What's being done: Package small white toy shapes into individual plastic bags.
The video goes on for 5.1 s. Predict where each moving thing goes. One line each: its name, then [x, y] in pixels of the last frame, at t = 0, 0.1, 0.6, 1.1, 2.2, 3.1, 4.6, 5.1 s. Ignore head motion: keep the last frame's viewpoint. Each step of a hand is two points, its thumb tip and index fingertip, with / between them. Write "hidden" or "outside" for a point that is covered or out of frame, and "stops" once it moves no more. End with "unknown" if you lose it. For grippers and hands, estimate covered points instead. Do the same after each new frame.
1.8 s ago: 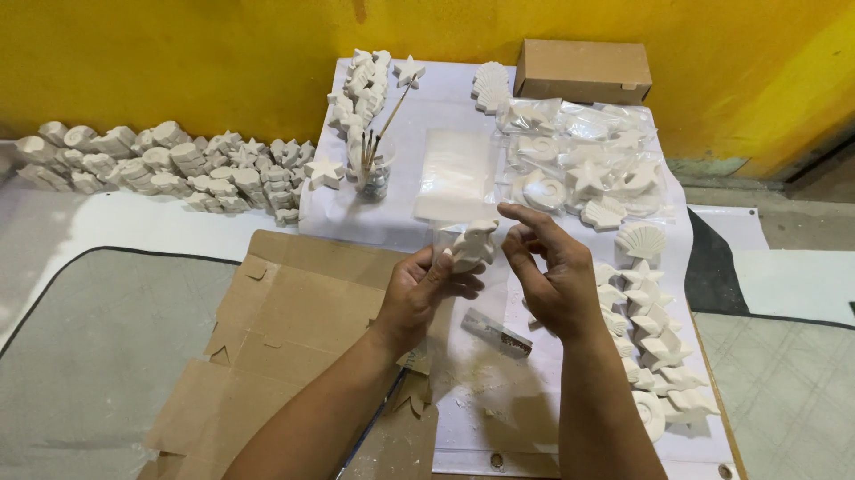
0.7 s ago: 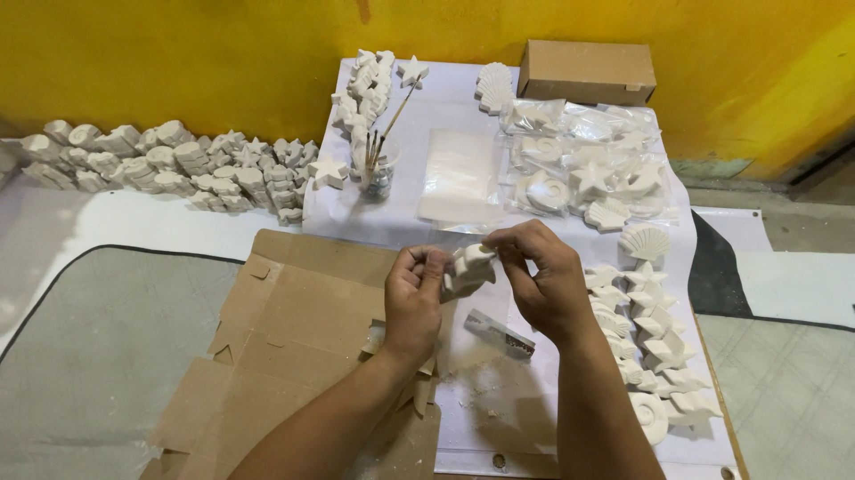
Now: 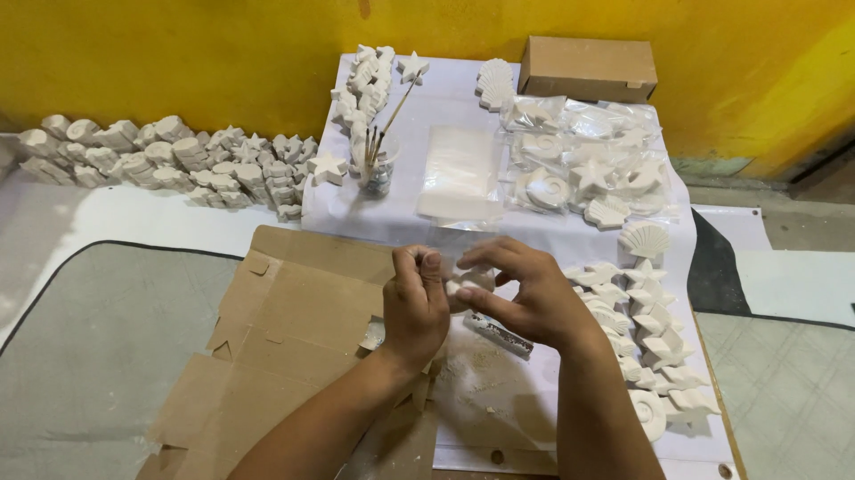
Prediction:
white plaster seahorse: [470, 281] [470, 287] [498, 281] [507, 306] [498, 321] [481, 320] [453, 302] [431, 282]
clear plastic bag: [465, 296] [465, 296] [486, 288] [500, 290] [503, 300] [495, 293] [464, 279] [449, 264]
left hand: [430, 253]/[433, 260] [430, 253]/[434, 262] [500, 301]/[488, 266] [500, 314]/[493, 296] [493, 343]/[490, 314] [478, 338]/[479, 309] [456, 266]/[436, 259] [431, 239]/[428, 233]
right hand: [464, 292]/[458, 265] [462, 297]/[456, 279] [508, 244]/[508, 252] [525, 234]/[530, 238] [509, 254]/[525, 271] [506, 286]/[527, 278] [483, 282]/[511, 289] [446, 293]/[468, 244]

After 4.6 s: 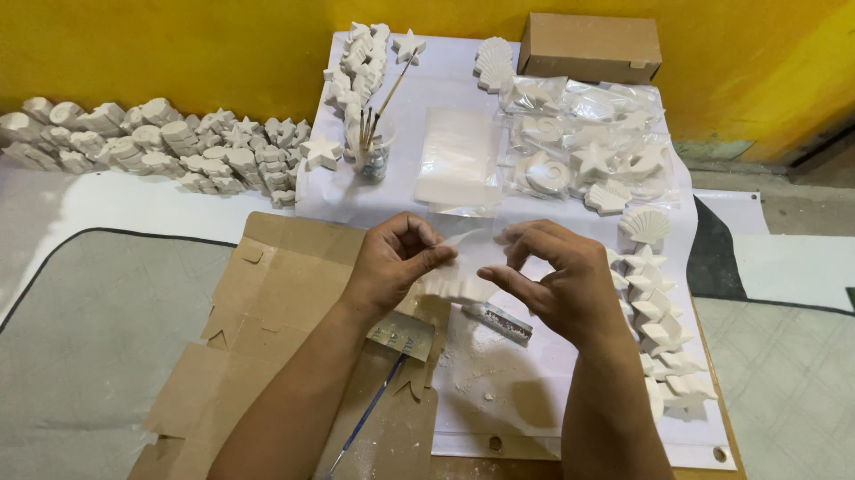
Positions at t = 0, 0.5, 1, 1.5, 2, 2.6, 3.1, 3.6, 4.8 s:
white plaster seahorse: [452, 287] [428, 266] [440, 286] [457, 283] [460, 286] [463, 284] [464, 283] [464, 288] [467, 291]
clear plastic bag: [462, 264] [447, 248] [456, 258] [464, 251] [471, 257] [474, 265] [468, 273] [471, 275] [472, 283]
left hand: [454, 251]/[434, 243] [429, 222]/[426, 216] [444, 234]/[430, 214] [442, 242]/[425, 209] [462, 254]/[455, 230] [456, 258]/[458, 255] [466, 265]/[471, 263] [459, 257]/[455, 237] [457, 273]/[461, 274]
right hand: [482, 266]/[511, 274] [443, 278]/[466, 228] [483, 255]/[473, 257] [503, 255]/[526, 229] [492, 257]/[507, 238] [496, 265]/[506, 251] [490, 269]/[497, 264] [506, 260]/[528, 234] [474, 280]/[483, 261]

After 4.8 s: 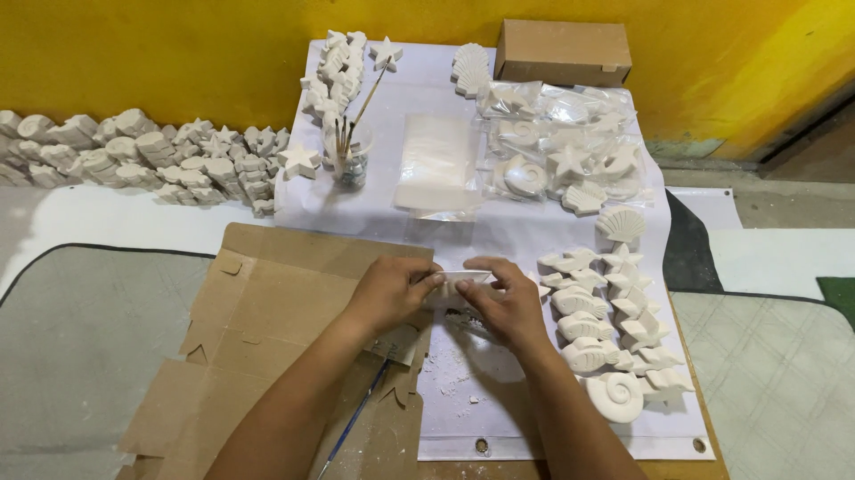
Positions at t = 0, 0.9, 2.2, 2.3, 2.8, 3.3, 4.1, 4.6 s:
clear plastic bag: [456, 285] [445, 288] [442, 300] [448, 298] [449, 299] [446, 299] [457, 286] [449, 274]
left hand: [440, 276]/[444, 277] [426, 268]/[424, 260] [424, 284]/[421, 258] [445, 292]/[446, 271] [435, 301]/[430, 304] [436, 298]/[430, 301] [458, 273]/[456, 271] [440, 246]/[442, 275]
right hand: [457, 282]/[465, 263] [461, 273]/[467, 259] [467, 279]/[465, 266] [466, 281]/[464, 268] [464, 274]/[463, 271] [453, 290]/[449, 288] [477, 271]/[467, 289] [447, 287]/[458, 271]

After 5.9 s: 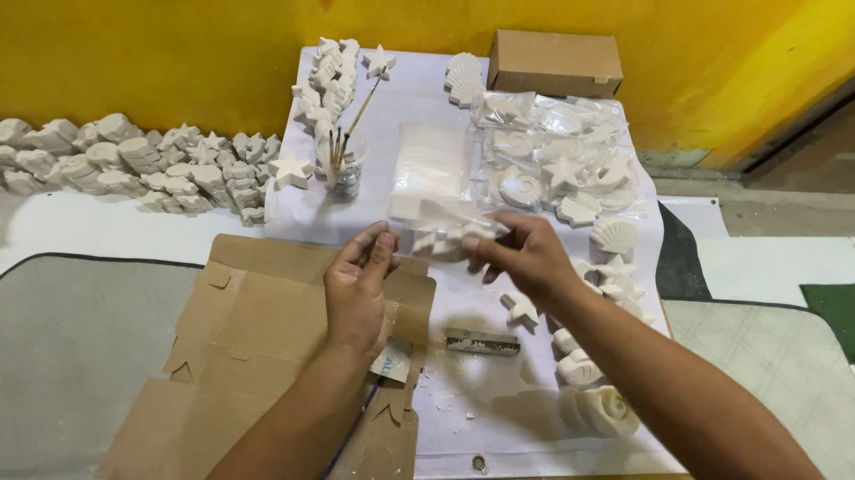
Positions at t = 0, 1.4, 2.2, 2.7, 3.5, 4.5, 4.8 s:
white plaster seahorse: [452, 240] [567, 107] [596, 120] stops
clear plastic bag: [449, 229] [565, 104] [596, 117] stops
clear plastic bag: hidden [422, 162] [421, 174] [424, 180] [440, 262] [435, 290] [431, 294]
left hand: [389, 237]/[385, 224] [371, 226]/[364, 223] [361, 235]/[357, 233] [389, 242]/[379, 233] [425, 255]/[422, 265] [429, 269]/[430, 280] [431, 269]/[431, 275]
right hand: [464, 246]/[466, 230] [557, 100]/[565, 107] [432, 204]/[427, 208] [435, 199]/[438, 202] [444, 280]/[468, 237] [525, 231]/[541, 239] [519, 286]/[528, 264]

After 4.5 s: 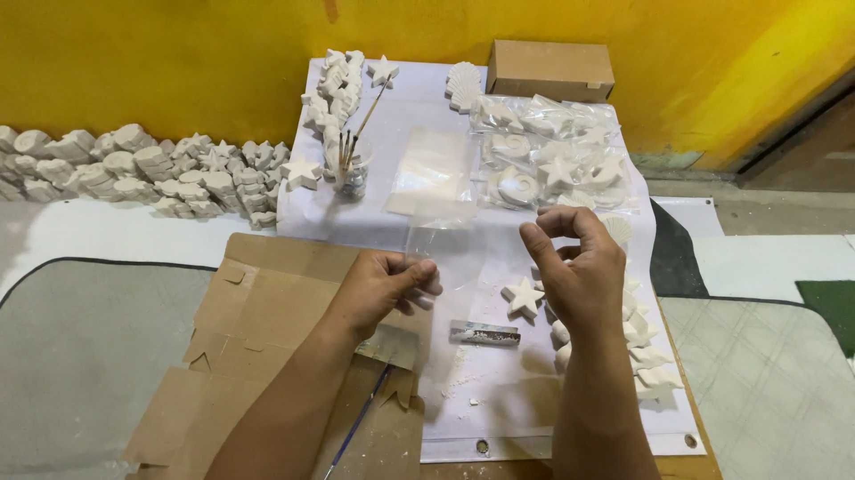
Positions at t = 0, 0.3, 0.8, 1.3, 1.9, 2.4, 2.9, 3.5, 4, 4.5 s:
clear plastic bag: [441, 280] [437, 287] [432, 294] stops
white plaster fish: [563, 266] [563, 266] [563, 266] [560, 266] [556, 265] [511, 207] [505, 220] [487, 234] [461, 254] [448, 252]
left hand: [435, 263]/[436, 275] [437, 265]/[436, 273] [430, 273]/[430, 275] [435, 278]/[437, 273] [437, 280]/[434, 276] [441, 282]/[434, 274] [443, 281]/[434, 275] [444, 290]/[449, 273] [455, 273]/[464, 274] [444, 262]/[448, 262]
right hand: [523, 226]/[537, 235] [519, 281]/[527, 261] [581, 268]/[584, 247] [570, 280]/[583, 258] [569, 273]/[575, 255] [505, 213]/[533, 195] [497, 223]/[505, 194] [480, 229]/[494, 197] [463, 228]/[473, 220] [471, 225]/[470, 226]

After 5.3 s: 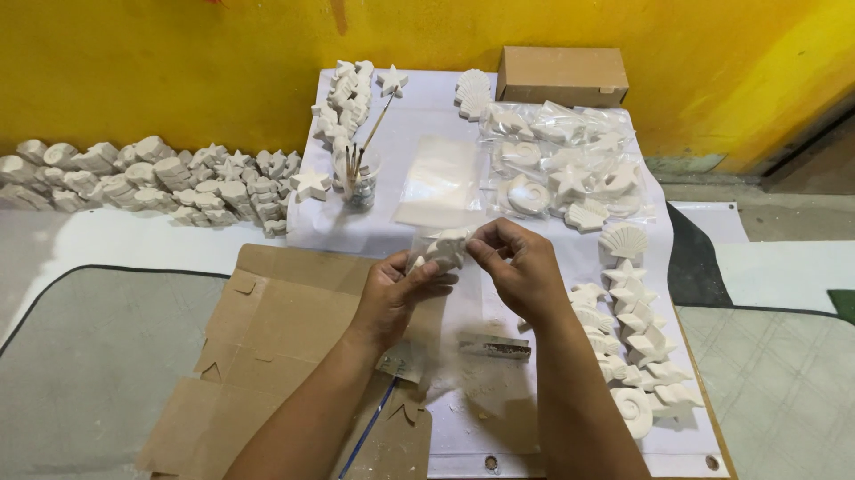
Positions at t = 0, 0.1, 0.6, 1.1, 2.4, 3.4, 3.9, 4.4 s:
clear plastic bag: [438, 301] [440, 302] [433, 296] [425, 304] [439, 293] [444, 283] [437, 280] [438, 288]
white plaster fish: [442, 249] [443, 250] [436, 257] [428, 265] [456, 276] [448, 271] stops
left hand: [438, 262]/[440, 258] [440, 264]/[440, 259] [416, 243]/[427, 242] [409, 246]/[411, 244] [459, 304]/[454, 285] [463, 284]/[457, 269] [450, 271]/[445, 258] [447, 265]/[442, 256]
right hand: [470, 240]/[470, 245] [470, 238]/[470, 246] [456, 236]/[453, 250] [415, 266]/[434, 241] [465, 238]/[469, 236] [465, 228]/[474, 225] [460, 238]/[465, 241] [470, 230]/[477, 218]

